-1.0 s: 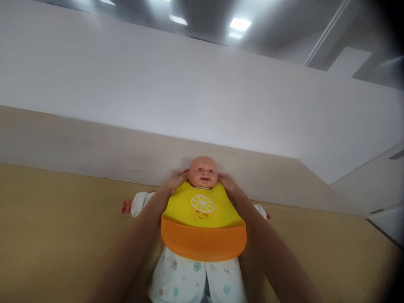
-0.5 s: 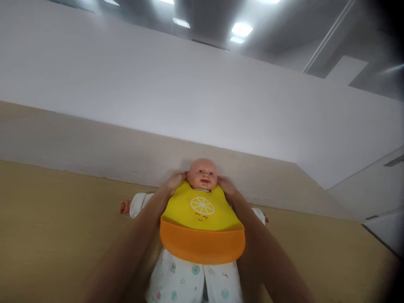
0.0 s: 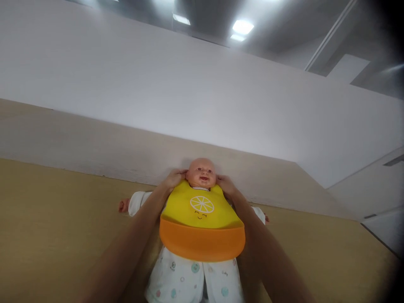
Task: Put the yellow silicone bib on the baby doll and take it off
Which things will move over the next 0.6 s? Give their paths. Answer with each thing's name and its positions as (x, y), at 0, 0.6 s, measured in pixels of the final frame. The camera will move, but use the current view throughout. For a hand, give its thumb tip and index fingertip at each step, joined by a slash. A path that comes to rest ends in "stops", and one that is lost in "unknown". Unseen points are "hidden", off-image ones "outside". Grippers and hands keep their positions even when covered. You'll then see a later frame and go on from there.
left hand: (192, 177)/(195, 174) (188, 170)/(189, 168)

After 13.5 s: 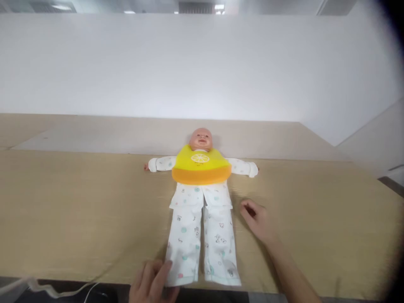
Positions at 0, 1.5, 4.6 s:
yellow silicone bib with orange pocket: (201, 167) (201, 167) (199, 213)
baby doll in white pajamas: (201, 194) (201, 194) (199, 255)
left hand: (169, 269)/(174, 262) (171, 175)/(175, 172) (177, 144)/(192, 149)
right hand: (241, 205)/(241, 210) (240, 177)/(240, 181) (220, 145)/(202, 153)

